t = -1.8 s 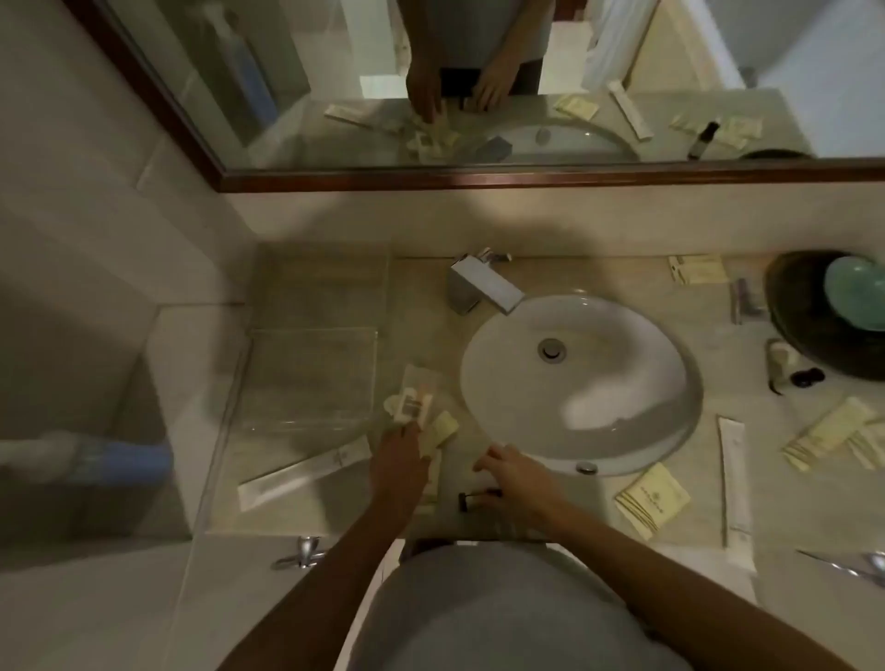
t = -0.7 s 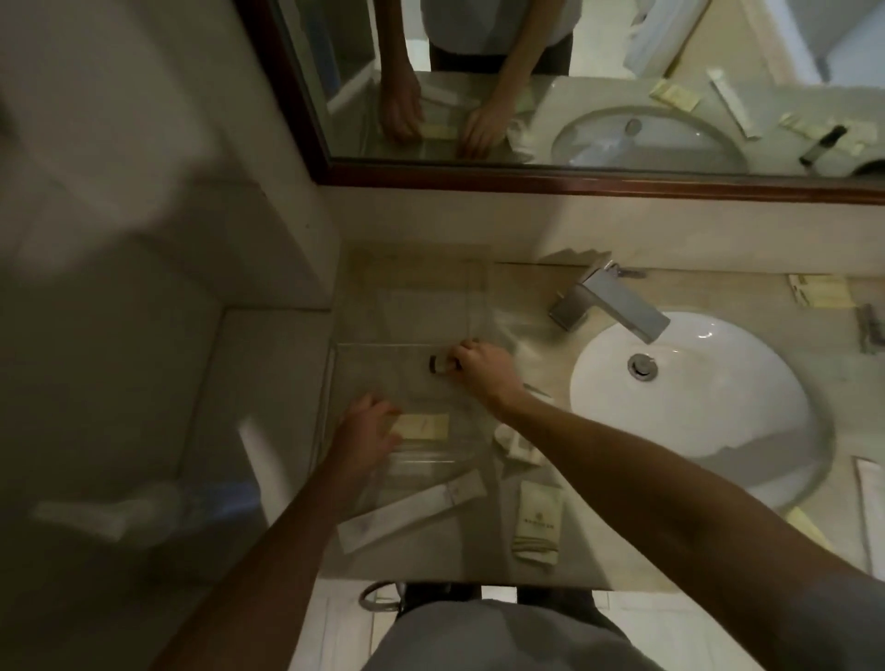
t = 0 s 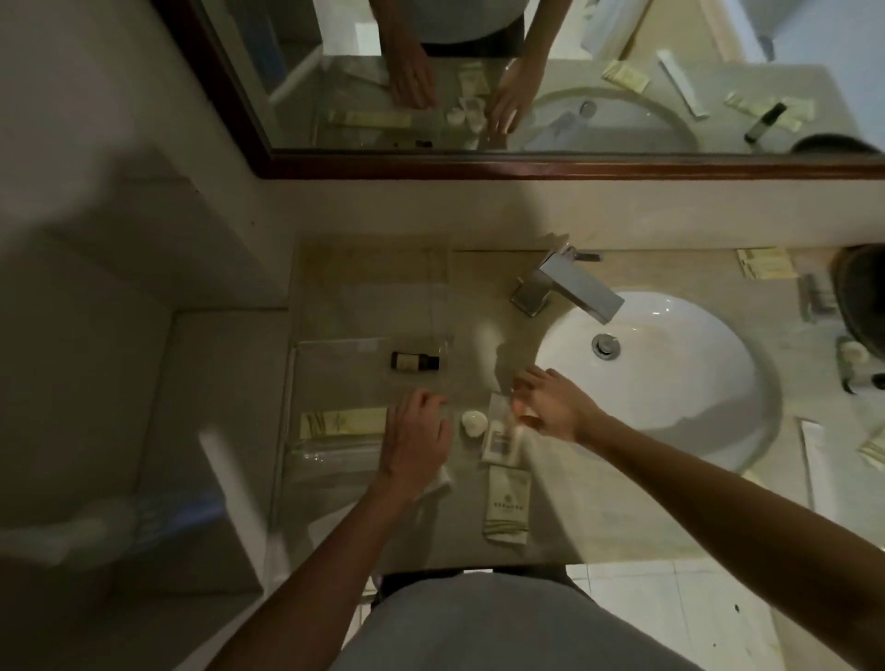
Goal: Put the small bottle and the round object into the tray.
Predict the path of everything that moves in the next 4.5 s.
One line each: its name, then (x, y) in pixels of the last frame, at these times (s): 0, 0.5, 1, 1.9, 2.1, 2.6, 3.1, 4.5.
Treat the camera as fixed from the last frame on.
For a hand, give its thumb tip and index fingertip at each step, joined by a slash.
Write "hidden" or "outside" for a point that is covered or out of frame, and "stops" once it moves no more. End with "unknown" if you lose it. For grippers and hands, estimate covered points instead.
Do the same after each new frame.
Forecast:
small clear toiletry sachet: (503, 430) (518, 414) (528, 424) (373, 374) (351, 370) (336, 369) (328, 370) hidden
small round white soap: (473, 422) (473, 422) (473, 422) (461, 420) (468, 420) (424, 407) (431, 417) (430, 417)
square yellow packet: (507, 505) (507, 505) (507, 505) (507, 505) (507, 505) (507, 505) (507, 505) (346, 385)
left hand: (444, 418)/(444, 405) (529, 455)/(508, 420) (522, 447)/(523, 416) (349, 400)/(345, 369) (347, 403)/(352, 376) (332, 389)/(335, 377) (366, 400)/(370, 378) (331, 415)/(344, 371)
right hand: (523, 420)/(517, 407) (576, 424)/(575, 421) (592, 443)/(589, 440) (464, 436)/(456, 404) (462, 432)/(461, 411) (418, 407)/(418, 396) (444, 418)/(435, 408) (422, 429)/(416, 405)

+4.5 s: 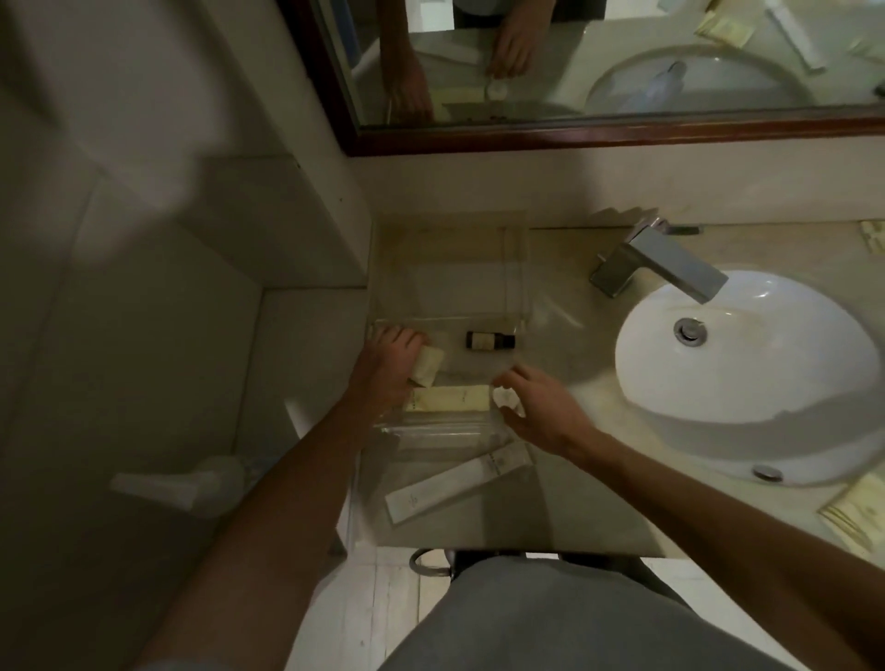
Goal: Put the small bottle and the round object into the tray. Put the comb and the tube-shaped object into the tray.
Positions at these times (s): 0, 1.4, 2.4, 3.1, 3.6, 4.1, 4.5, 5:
long yellow comb packet: hidden outside outside (841, 397) (683, 427) (481, 397) (444, 378) hidden
square yellow packet: (420, 364) hidden hidden (413, 347) stops
square yellow packet: hidden outside outside outside (815, 492) (605, 447) (591, 459) (407, 399)
square yellow packet: (857, 510) (857, 510) (857, 510) (834, 537) (771, 491) (590, 443) (585, 457) (415, 397)
left hand: (407, 392)/(419, 350) outside outside (801, 402)/(804, 385) (661, 443)/(651, 417) (465, 423)/(457, 394) (417, 396)/(422, 368) (337, 397)/(346, 366)
right hand: (500, 409)/(493, 385) outside outside outside/(858, 500) (811, 520)/(795, 471) (605, 472)/(606, 431) (593, 485)/(596, 443) (431, 415)/(431, 374)

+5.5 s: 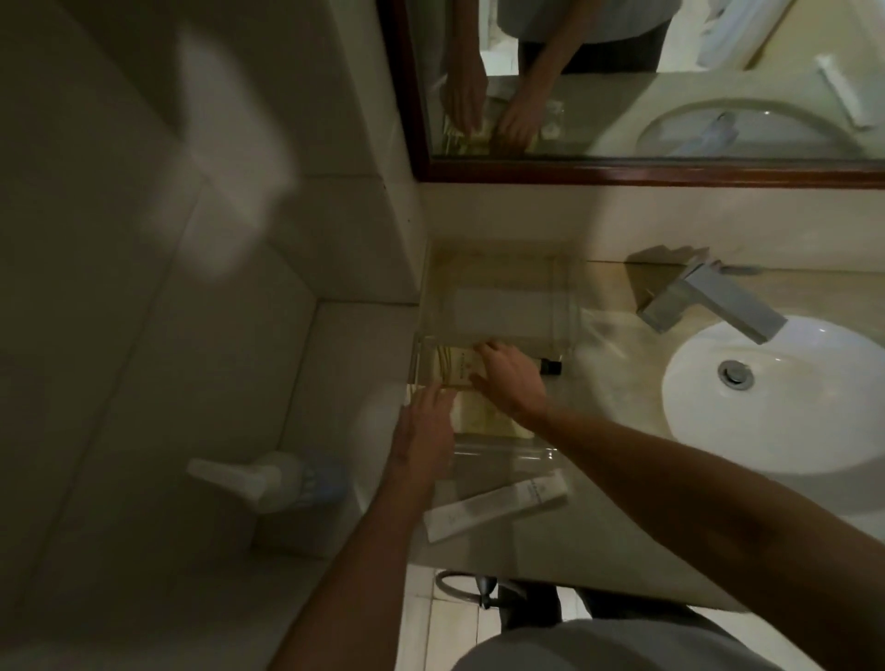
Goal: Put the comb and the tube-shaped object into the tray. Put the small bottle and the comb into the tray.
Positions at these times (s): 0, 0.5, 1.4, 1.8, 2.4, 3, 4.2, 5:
small dark bottle with pale label: outside outside outside outside outside outside (702, 471) (543, 385)
clear packet with grey razor: outside outside outside outside outside outside (555, 392) (478, 365)
left hand: (443, 417)/(452, 394) (453, 418)/(457, 400) (642, 440)/(646, 406) outside outside outside (549, 417)/(543, 378) (449, 388)/(456, 361)
right hand: (472, 374)/(475, 350) (480, 367)/(483, 360) (704, 446)/(697, 429) outside outside outside (682, 483)/(675, 460) (547, 395)/(536, 380)

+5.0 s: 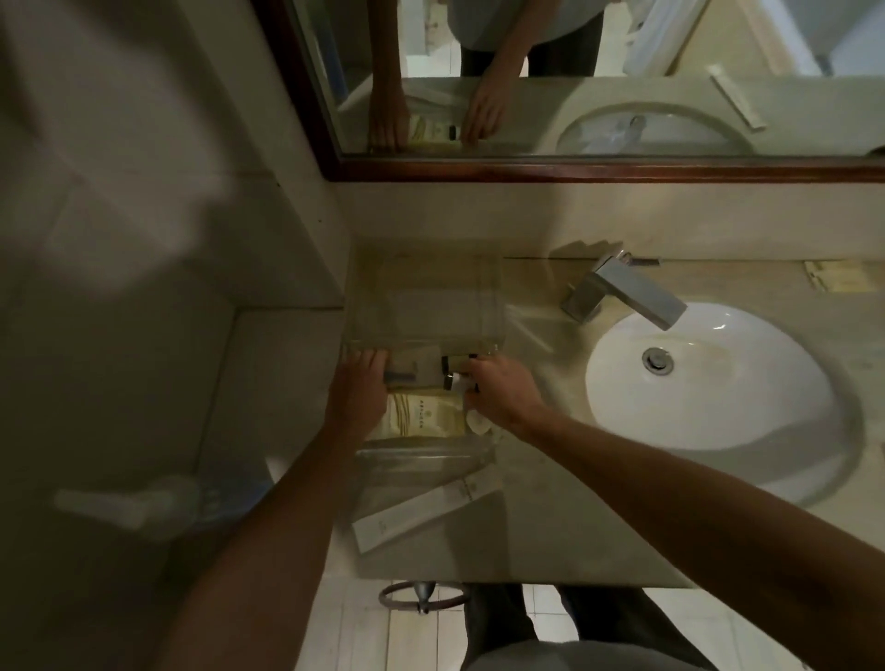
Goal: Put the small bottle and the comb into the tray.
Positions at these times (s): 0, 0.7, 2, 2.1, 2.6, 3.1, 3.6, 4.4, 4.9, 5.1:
small clear toiletry sachet: hidden hidden hidden hidden (397, 358) (352, 343) (409, 366) (420, 371) stops
square yellow packet: (379, 419) (389, 439) (370, 415) (381, 417) stops
clear packet with grey razor: (408, 367) (418, 382) (503, 389) (506, 390) (496, 385) (380, 362) (428, 374) hidden hidden hidden
left hand: (378, 392)/(385, 364) (399, 378)/(400, 360) (434, 421)/(451, 393) (416, 406)/(432, 379) (372, 369)/(374, 358) (328, 360)/(325, 351) (383, 366)/(388, 360) (387, 403)/(411, 374) (509, 380)/(525, 358) (653, 396)/(686, 378)
right hand: (473, 392)/(462, 377) (437, 390)/(432, 379) (529, 402)/(534, 387) (529, 405)/(534, 388) (519, 398)/(523, 383) (403, 366)/(402, 363) (491, 368)/(494, 353) (524, 410)/(517, 394) (632, 414)/(628, 396) (765, 402)/(760, 384)

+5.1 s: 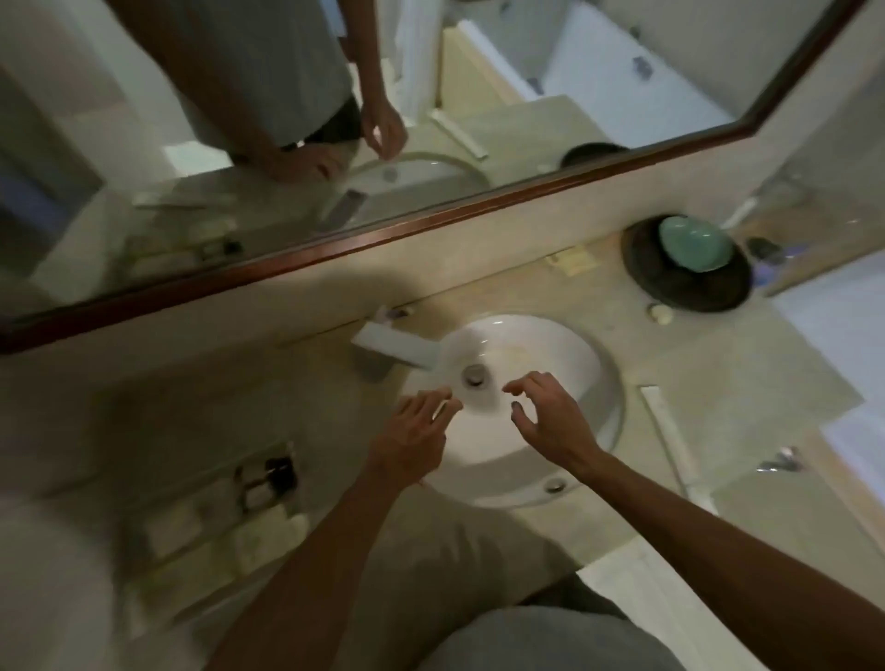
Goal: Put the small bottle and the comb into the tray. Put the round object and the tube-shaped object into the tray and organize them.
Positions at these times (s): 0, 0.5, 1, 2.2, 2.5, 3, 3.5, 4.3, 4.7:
small round white soap: (661, 314) (665, 309) (657, 328) (440, 461) (334, 498) (282, 502) (273, 504) (288, 507) (288, 507)
square yellow packet: (571, 260) (571, 260) (601, 300) (379, 467) (278, 526) (263, 537) (271, 534) (254, 544) (254, 544)
left hand: (432, 439)/(454, 410) (575, 301)/(574, 278) (598, 301)/(598, 290) (389, 496)/(370, 456) (288, 555)/(269, 502) (255, 551)/(248, 519) (250, 564)/(248, 519) (421, 519)/(422, 468) (523, 524)/(528, 483)
right hand: (517, 406)/(509, 392) (671, 331)/(667, 322) (652, 341)/(657, 325) (443, 487)/(434, 450) (335, 519)/(324, 483) (286, 512)/(265, 492) (284, 504)/(265, 502) (518, 473)/(514, 449) (670, 478)/(687, 465)

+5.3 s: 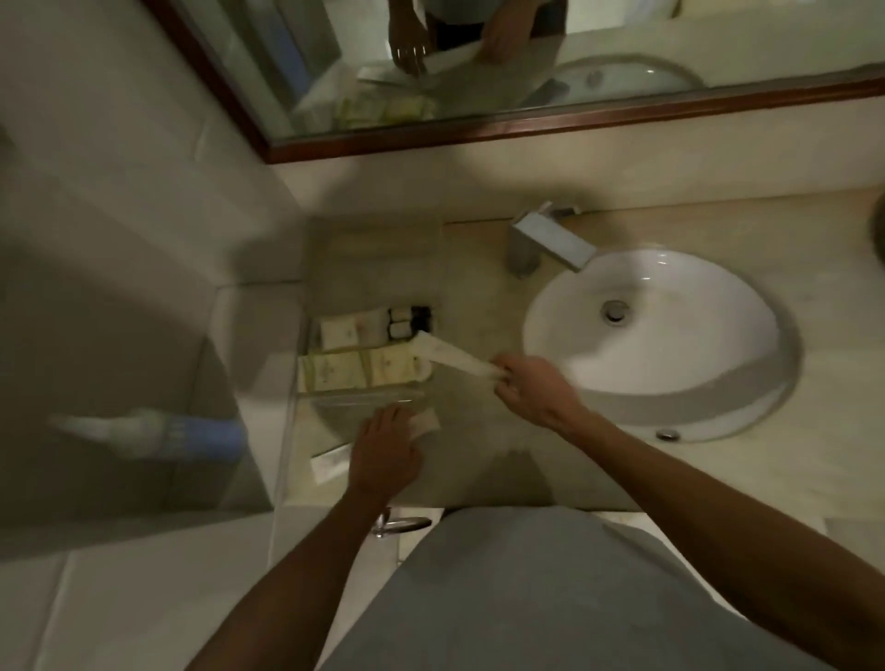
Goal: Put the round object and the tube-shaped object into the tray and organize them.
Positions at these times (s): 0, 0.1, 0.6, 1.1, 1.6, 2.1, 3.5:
long white toothbrush packet: (375, 444) (376, 441) (356, 371) (366, 365) (350, 365) (358, 361) (370, 287)
long white toothbrush packet: (466, 361) (380, 338) (357, 343) (362, 344) (356, 344) (358, 339) (366, 264)
clear acrylic tray: (369, 353) (369, 353) (369, 353) (369, 353) (363, 352) (365, 351) (366, 269)
left hand: (413, 456)/(406, 424) (381, 469)/(369, 437) (355, 384)/(356, 369) (366, 365)/(358, 332) (362, 363)/(327, 318) (348, 402)/(327, 328) (339, 325)/(336, 312)
right hand: (498, 385)/(494, 372) (435, 359)/(428, 340) (423, 338)/(423, 320) (395, 377)/(401, 341) (383, 369)/(416, 324) (398, 398)/(419, 311) (397, 318)/(431, 259)

